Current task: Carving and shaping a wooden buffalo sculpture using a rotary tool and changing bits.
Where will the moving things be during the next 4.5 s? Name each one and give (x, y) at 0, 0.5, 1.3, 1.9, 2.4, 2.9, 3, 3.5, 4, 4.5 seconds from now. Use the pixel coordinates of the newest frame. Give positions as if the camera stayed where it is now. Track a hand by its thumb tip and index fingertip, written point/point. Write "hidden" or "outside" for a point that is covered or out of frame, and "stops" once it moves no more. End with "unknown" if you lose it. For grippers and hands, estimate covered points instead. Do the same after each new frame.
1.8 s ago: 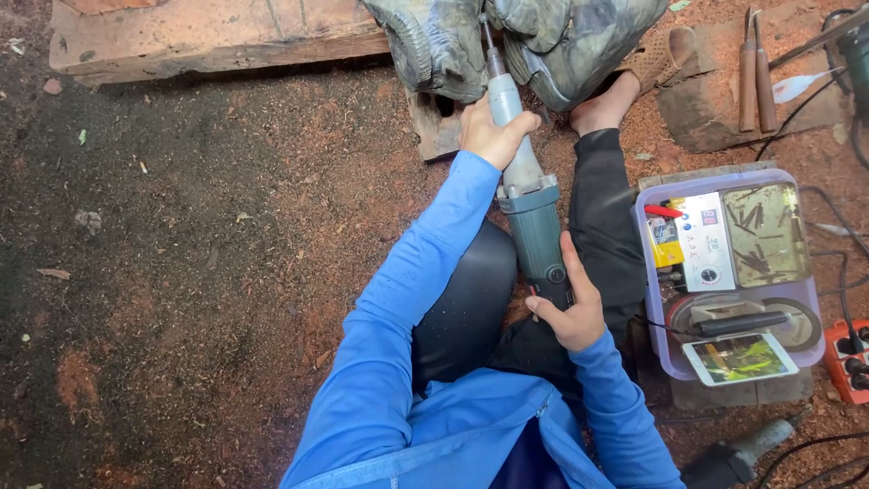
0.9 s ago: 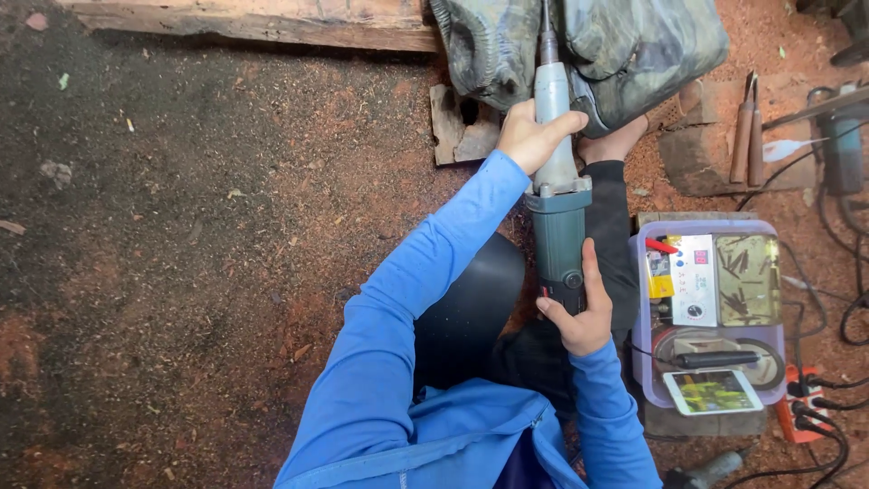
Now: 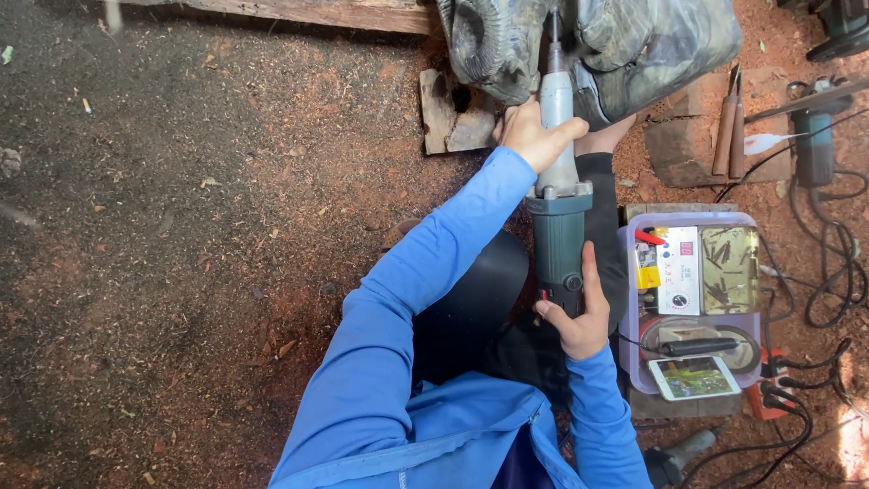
teal and silver rotary grinder: (559, 197) (554, 196) (555, 195) (558, 203) (550, 213) (547, 211) (547, 210) (549, 210) (571, 267) (586, 285)
left hand: (585, 127)/(550, 110) (572, 124)/(548, 107) (572, 128)/(550, 110) (574, 136)/(549, 116) (561, 148)/(544, 136) (560, 145)/(538, 127) (561, 144)/(540, 132) (562, 147)/(544, 136) (616, 212)/(609, 192) (593, 231)/(601, 217)
right hand: (544, 298)/(600, 241) (543, 307)/(586, 242) (551, 305)/(586, 242) (553, 314)/(588, 251) (544, 321)/(577, 259) (544, 319)/(576, 259) (543, 319)/(575, 257) (542, 320)/(577, 258) (544, 367)/(592, 311) outside

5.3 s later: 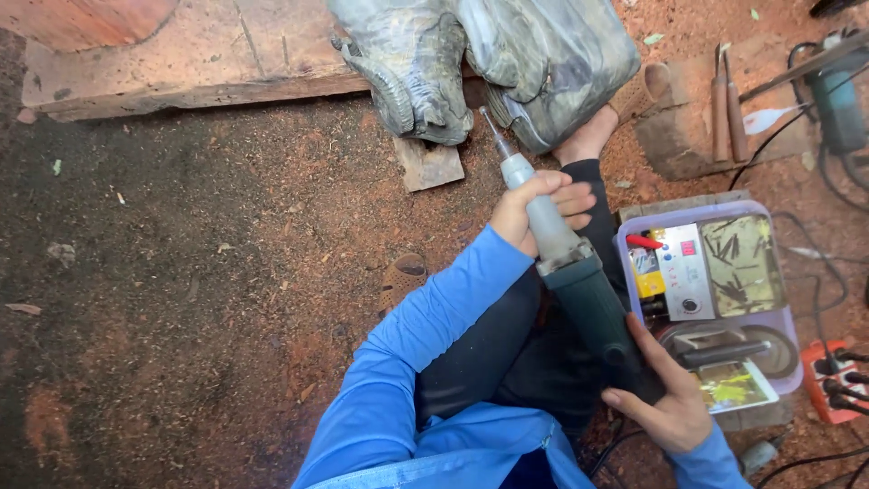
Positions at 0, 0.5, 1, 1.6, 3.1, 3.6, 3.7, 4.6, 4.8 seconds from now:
teal and silver rotary grinder: (565, 258) (575, 238) (574, 239) (576, 243) (581, 246) (578, 252) (576, 251) (574, 238) (572, 234)
left hand: (552, 182)/(563, 178) (541, 165)/(562, 151) (542, 165)/(558, 150) (545, 172)/(551, 154) (552, 174)/(553, 152) (555, 177)/(548, 151) (552, 175)/(549, 154) (548, 162)/(547, 148) (547, 157)/(547, 147)
right hand: (607, 403)/(631, 321) (635, 383)/(648, 294) (638, 382)/(652, 297) (644, 389)/(657, 304) (642, 388)/(661, 306) (629, 387)/(652, 316) (627, 384)/(650, 312) (621, 369)/(642, 298) (621, 366)/(642, 292)

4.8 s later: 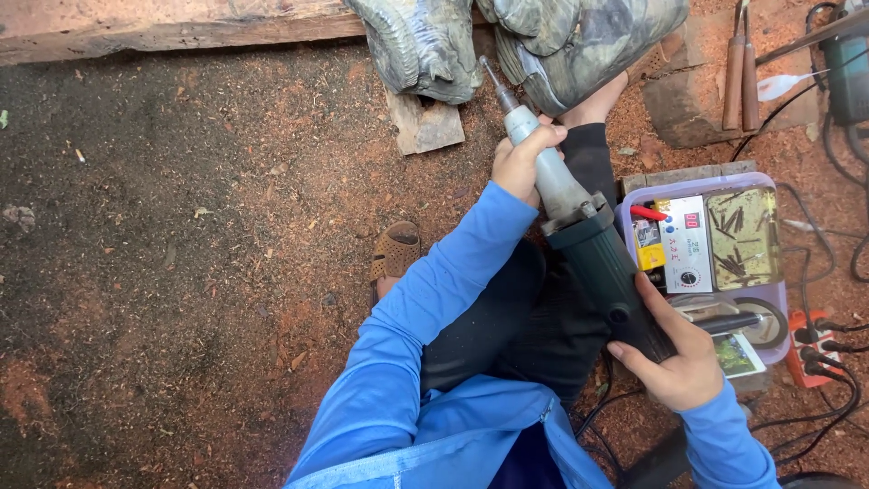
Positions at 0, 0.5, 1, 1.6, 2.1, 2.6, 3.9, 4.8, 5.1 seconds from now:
teal and silver rotary grinder: (574, 219) (574, 216) (581, 228) (578, 222) (573, 215) (559, 257) (543, 245) stops
left hand: (552, 133)/(550, 121) (550, 130)/(546, 115) (558, 141)/(552, 120) (555, 133)/(552, 117) (551, 125)/(551, 118) (533, 185)/(533, 191) (507, 169)/(470, 111) stops
right hand: (620, 355)/(644, 281) (618, 353)/(642, 279) (624, 363)/(652, 291) (619, 357)/(648, 286) (614, 353)/(642, 277) (608, 364)/(629, 306) (600, 355)/(618, 291) stops

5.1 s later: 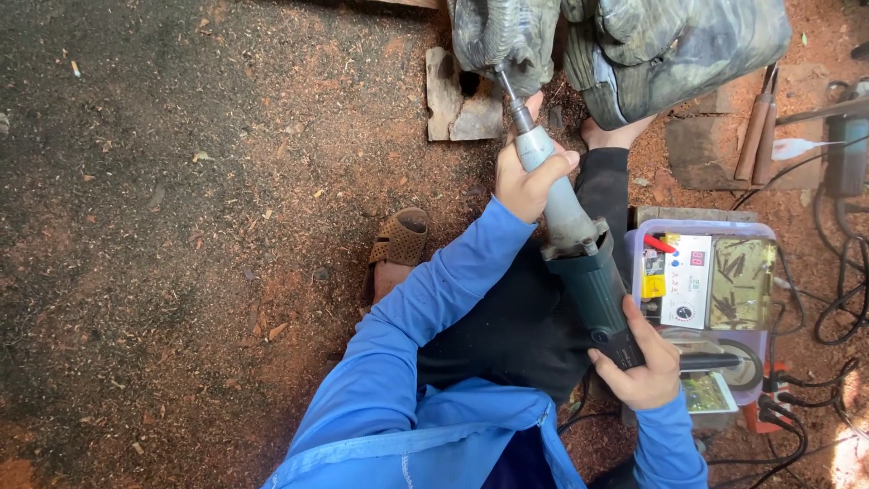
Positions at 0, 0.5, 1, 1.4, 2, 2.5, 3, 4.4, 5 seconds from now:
teal and silver rotary grinder: (574, 242) (576, 242) (574, 241) (571, 243) (534, 253) (522, 256) (523, 260) (515, 260) (509, 255)
left hand: (566, 160)/(539, 95) (567, 161)/(540, 94) (569, 159)/(541, 98) (569, 156)/(555, 111) (544, 159)/(541, 155) (538, 168)/(535, 136) (539, 171)/(534, 113) (539, 168)/(529, 91) (532, 165)/(531, 157)
right hand: (599, 356)/(630, 301) (598, 356)/(632, 299) (593, 355)/(628, 299) (586, 358)/(622, 301) (523, 375)/(574, 324) (502, 381)/(558, 332) (506, 385)/(561, 335) (486, 384)/(546, 336) (480, 382)/(539, 332)

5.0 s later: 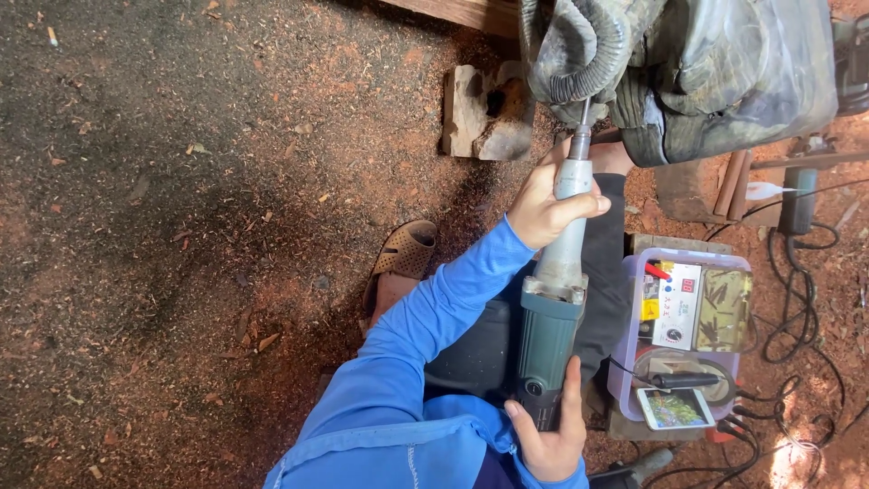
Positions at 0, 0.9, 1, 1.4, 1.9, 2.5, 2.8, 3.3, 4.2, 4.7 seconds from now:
teal and silver rotary grinder: (555, 287) (561, 289) (562, 289) (564, 290) (564, 288) (571, 301) (622, 317) (624, 326) (608, 306) (650, 250)
left hand: (597, 204)/(594, 195) (597, 207)/(583, 131) (596, 207)/(584, 133) (596, 207)/(589, 135) (603, 206)/(610, 162) (628, 223)/(628, 194) (683, 243)/(694, 210) (686, 276)/(702, 264) (662, 242)/(672, 236) (681, 171)/(662, 146)
right hand: (512, 410)/(573, 362) (524, 412)/(583, 365) (524, 413)/(582, 365) (530, 415)/(586, 367) (523, 410)/(585, 365) (520, 419)/(584, 377) (566, 423)/(628, 381) (580, 421)/(615, 357) (571, 423)/(612, 360) (645, 372)/(674, 304)

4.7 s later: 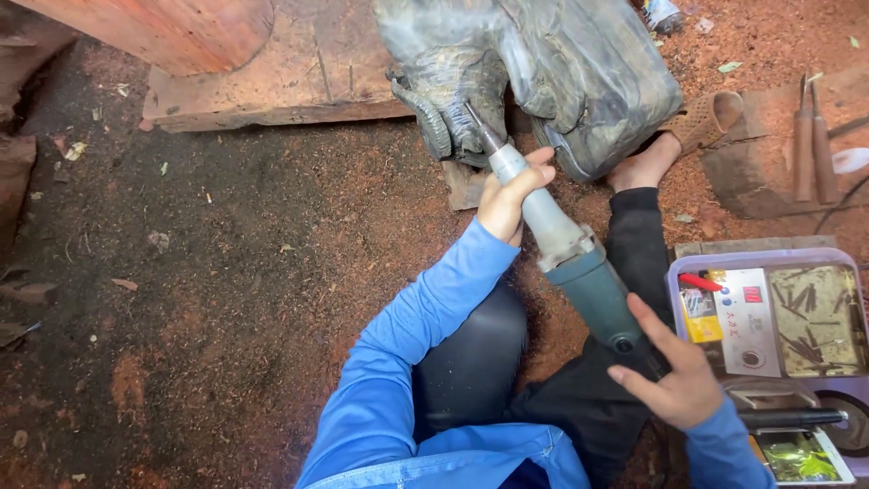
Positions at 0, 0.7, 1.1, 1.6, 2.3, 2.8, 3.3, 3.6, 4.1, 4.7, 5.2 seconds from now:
teal and silver rotary grinder: (569, 251) (570, 243) (571, 239) (573, 237) (582, 232) (588, 232) (590, 233) (584, 235) (582, 237) (596, 240) (600, 242)
left hand: (544, 176)/(550, 155) (538, 167)/(533, 146) (534, 164)/(541, 159) (535, 164)/(544, 157) (539, 159)/(551, 155) (538, 160)/(550, 152) (541, 161)/(552, 155) (536, 165)/(547, 158) (534, 168)/(544, 160) (547, 171)/(546, 147) (554, 172)/(552, 157)
right hand: (621, 380)/(632, 300) (626, 371)/(634, 293) (634, 369)/(640, 285) (638, 365)/(646, 283) (657, 364)/(664, 278) (672, 367)/(669, 276) (671, 367)/(673, 279) (670, 367)/(669, 281) (669, 367)/(671, 287) (683, 365)/(680, 280) (679, 368)/(682, 284)

